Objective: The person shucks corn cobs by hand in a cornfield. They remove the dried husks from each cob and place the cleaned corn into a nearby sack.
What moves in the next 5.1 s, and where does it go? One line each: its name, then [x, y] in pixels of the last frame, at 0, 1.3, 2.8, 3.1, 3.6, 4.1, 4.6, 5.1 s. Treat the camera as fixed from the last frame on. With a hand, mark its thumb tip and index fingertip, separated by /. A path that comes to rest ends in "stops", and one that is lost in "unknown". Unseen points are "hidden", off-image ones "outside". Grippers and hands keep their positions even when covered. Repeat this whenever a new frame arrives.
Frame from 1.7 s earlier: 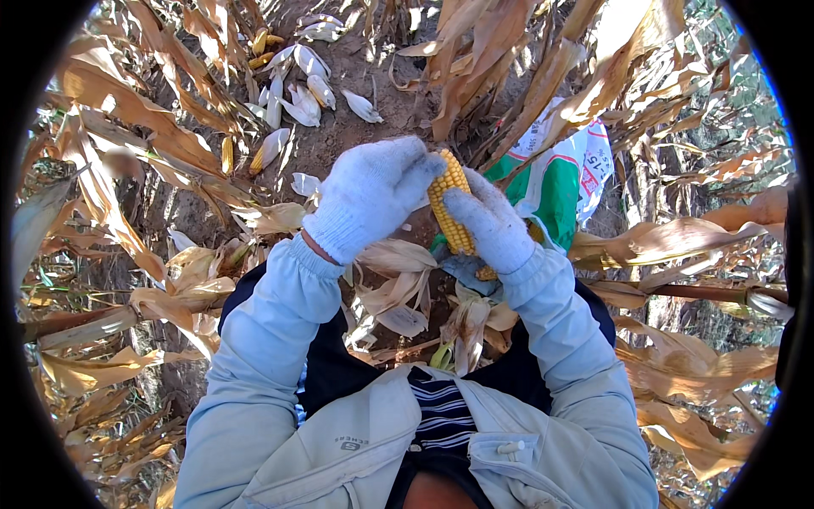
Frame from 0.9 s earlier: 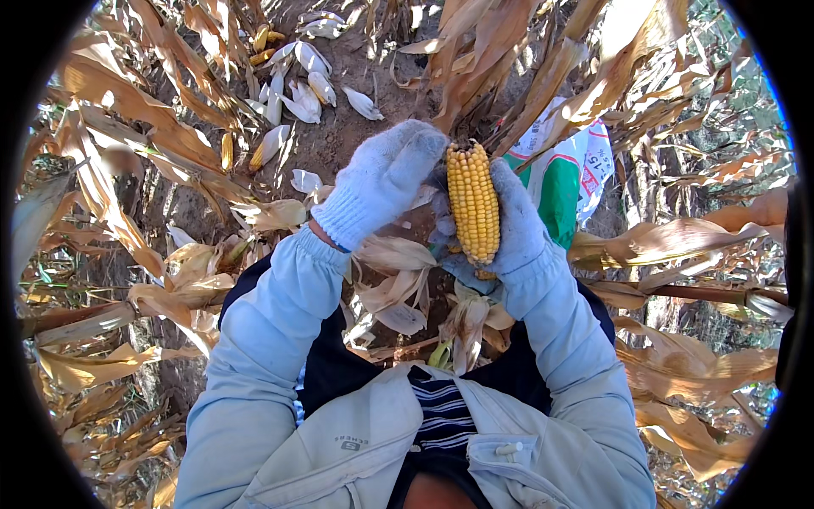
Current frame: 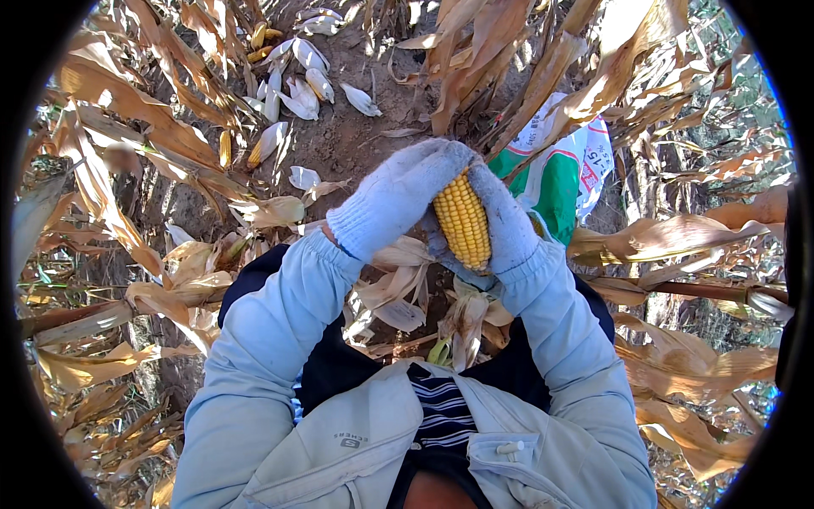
yellow corn cob with dark tip: [460, 214] [469, 212] [394, 146] [380, 142] [395, 159] [435, 164] [431, 158] [457, 162]
left hand: [458, 153]/[473, 158] [445, 153]/[473, 140] [372, 93]/[389, 108] [353, 80]/[379, 96] [365, 96]/[395, 118] [362, 88]/[404, 102] [458, 164]/[444, 161] [450, 194]/[431, 144]
right hand: [480, 158]/[435, 172] [493, 161]/[443, 165] [417, 243]/[410, 220] [438, 203]/[421, 189] [460, 161]/[421, 161] [475, 172]/[417, 190] [466, 163]/[422, 176] [451, 179]/[442, 162]

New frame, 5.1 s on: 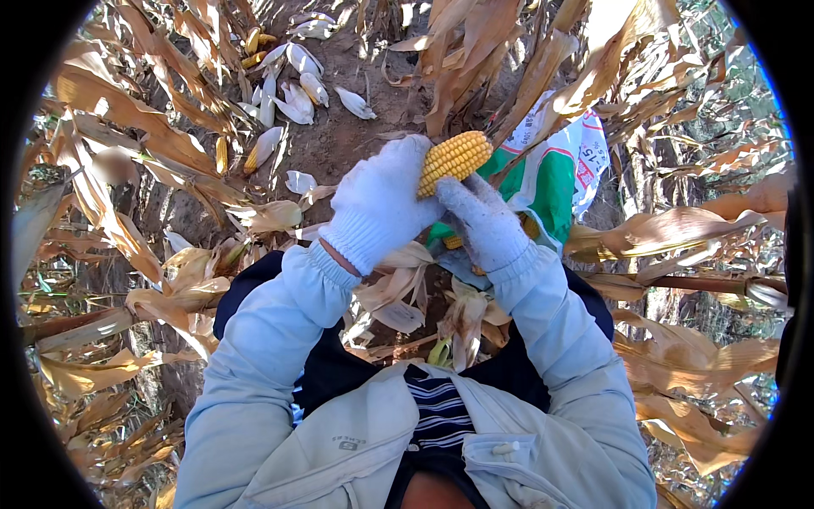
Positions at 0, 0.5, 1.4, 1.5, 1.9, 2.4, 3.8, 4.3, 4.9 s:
yellow corn cob with dark tip: [448, 163] [462, 179] hidden hidden hidden hidden hidden hidden hidden
partly husked corn cob: [262, 150] [262, 150] [262, 150] [262, 150] [262, 150] [262, 150] [305, 161] [373, 177] [373, 177]
long yellow corn cob: [221, 155] [221, 155] [221, 155] [221, 155] [221, 155] [221, 155] [221, 155] [220, 151] [284, 130]
left hand: [441, 194]/[422, 145] [399, 182]/[400, 159] [392, 164]/[377, 144] [406, 179]/[394, 155] [427, 210]/[416, 198] [424, 197]/[410, 194] [315, 166]/[300, 167] [232, 159]/[215, 162] [300, 136]/[293, 137]
right hand: [443, 180]/[434, 163] [476, 164]/[454, 167] [527, 204]/[522, 214] [523, 203]/[518, 213] [522, 199]/[517, 207] [519, 198]/[514, 202] [409, 164]/[428, 143] stops

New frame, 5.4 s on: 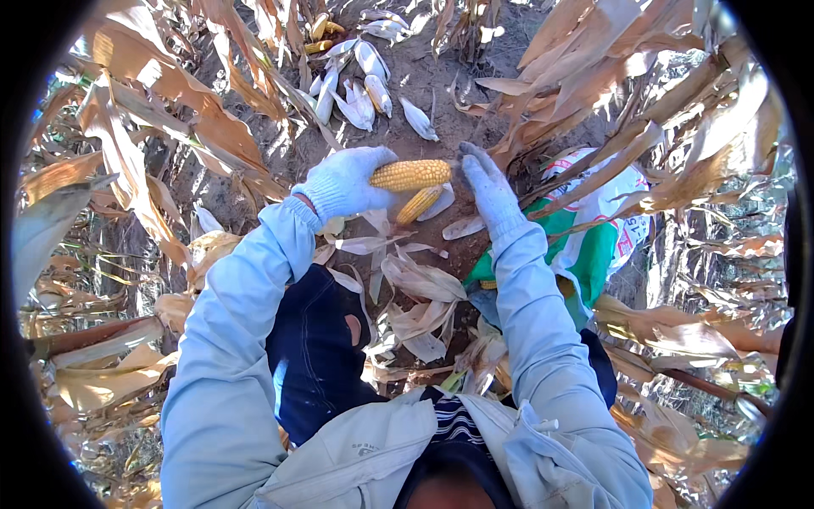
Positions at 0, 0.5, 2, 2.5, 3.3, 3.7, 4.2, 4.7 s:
long yellow corn cob: [407, 176] [463, 288] [485, 234] [529, 226] [505, 229] [477, 220] [442, 167] [454, 178]
left hand: [393, 199]/[392, 159] [440, 265]/[444, 202] [395, 142]/[408, 142] [353, 182]/[336, 151] [389, 145]/[376, 129] [458, 165]/[461, 151] [389, 126]/[401, 114] [421, 134]/[416, 109]
right hand: [465, 163]/[462, 147] [489, 273]/[480, 245] [512, 235]/[480, 219] [548, 225]/[505, 222] [531, 223]/[489, 227] [480, 251]/[474, 214] [461, 327]/[468, 302] [509, 245]/[508, 204]

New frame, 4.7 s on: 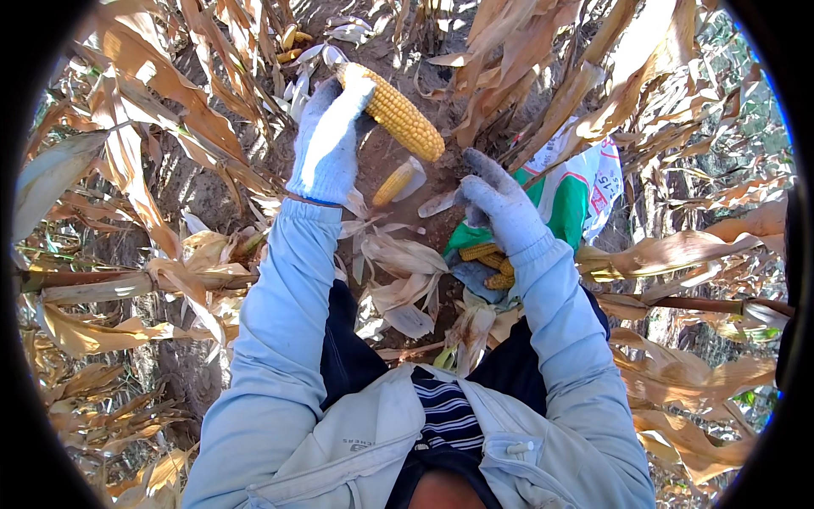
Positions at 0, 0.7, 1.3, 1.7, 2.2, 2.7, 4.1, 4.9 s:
long yellow corn cob: [392, 112] [377, 121] [353, 103] [385, 118] [386, 117] [432, 149] [440, 175] [427, 170]
left hand: [366, 88]/[364, 75] [355, 87]/[352, 74] [311, 75]/[318, 58] [347, 83]/[369, 65] [340, 77]/[370, 67] [430, 117]/[421, 104] [378, 101]/[386, 94] [392, 98]/[401, 122]
right hand: [463, 182]/[462, 153] [414, 239]/[415, 237] [426, 232]/[425, 216] [429, 195]/[418, 172] [421, 271]/[418, 248] [422, 201]/[437, 167] [465, 206]/[424, 206] [425, 213]/[443, 180]

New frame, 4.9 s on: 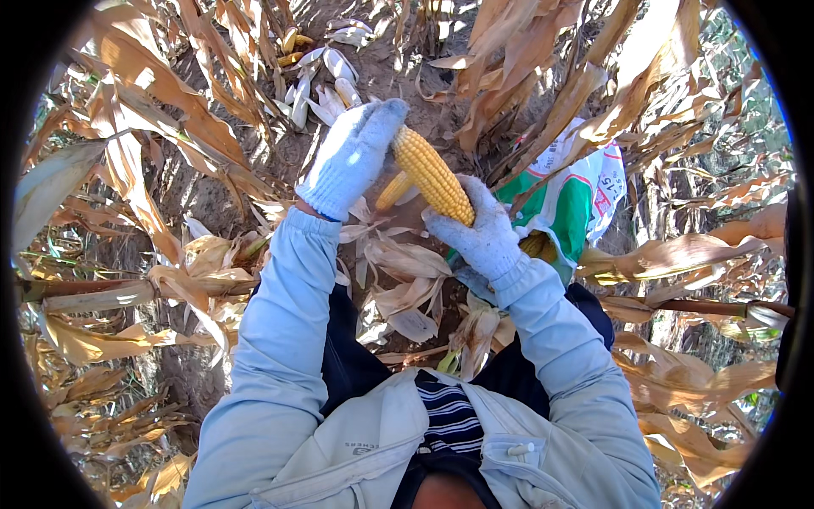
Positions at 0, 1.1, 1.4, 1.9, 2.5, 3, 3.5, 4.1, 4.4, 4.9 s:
long yellow corn cob: [431, 176] [409, 156] [412, 161] [429, 125] [484, 167] [513, 182] [476, 197] [464, 215] [462, 214] [471, 220]
left hand: [396, 103]/[406, 127] [376, 95]/[393, 101] [395, 102]/[403, 104] [469, 155]/[449, 135] [468, 204]/[451, 170] [409, 148]/[404, 135] [447, 136]/[434, 127] [457, 147]/[438, 157] [450, 139]/[441, 151] [471, 164]/[460, 155]
right hand: [429, 219]/[448, 185] [425, 205]/[428, 179] [430, 201]/[427, 182] [441, 191]/[439, 175] [480, 168]/[476, 155] [548, 155]/[503, 145] [512, 156]/[449, 169] [447, 202]/[443, 181] [449, 205]/[448, 182] [487, 174]/[445, 183]

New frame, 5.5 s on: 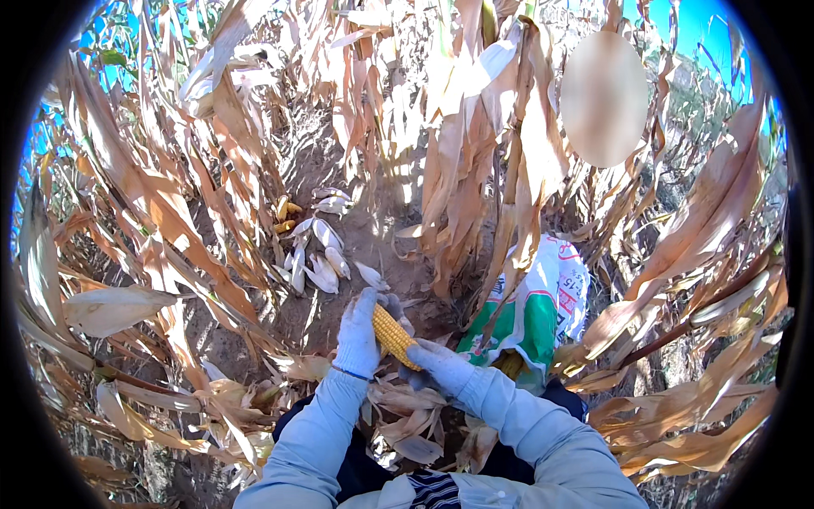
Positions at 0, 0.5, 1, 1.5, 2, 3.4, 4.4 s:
long yellow corn cob: [393, 336] [390, 303] [452, 323] [439, 370] [489, 410] hidden hidden
left hand: [369, 292]/[383, 298] [412, 310]/[405, 303] [446, 353]/[428, 333] [386, 319]/[377, 312] [373, 322]/[363, 312] [346, 317]/[334, 308] [322, 324]/[316, 315]
right hand: [408, 346]/[396, 346] [418, 331]/[417, 323] [451, 325]/[443, 323] [435, 368]/[431, 370] [485, 402]/[482, 409] [509, 330]/[509, 330] [397, 343]/[391, 331]

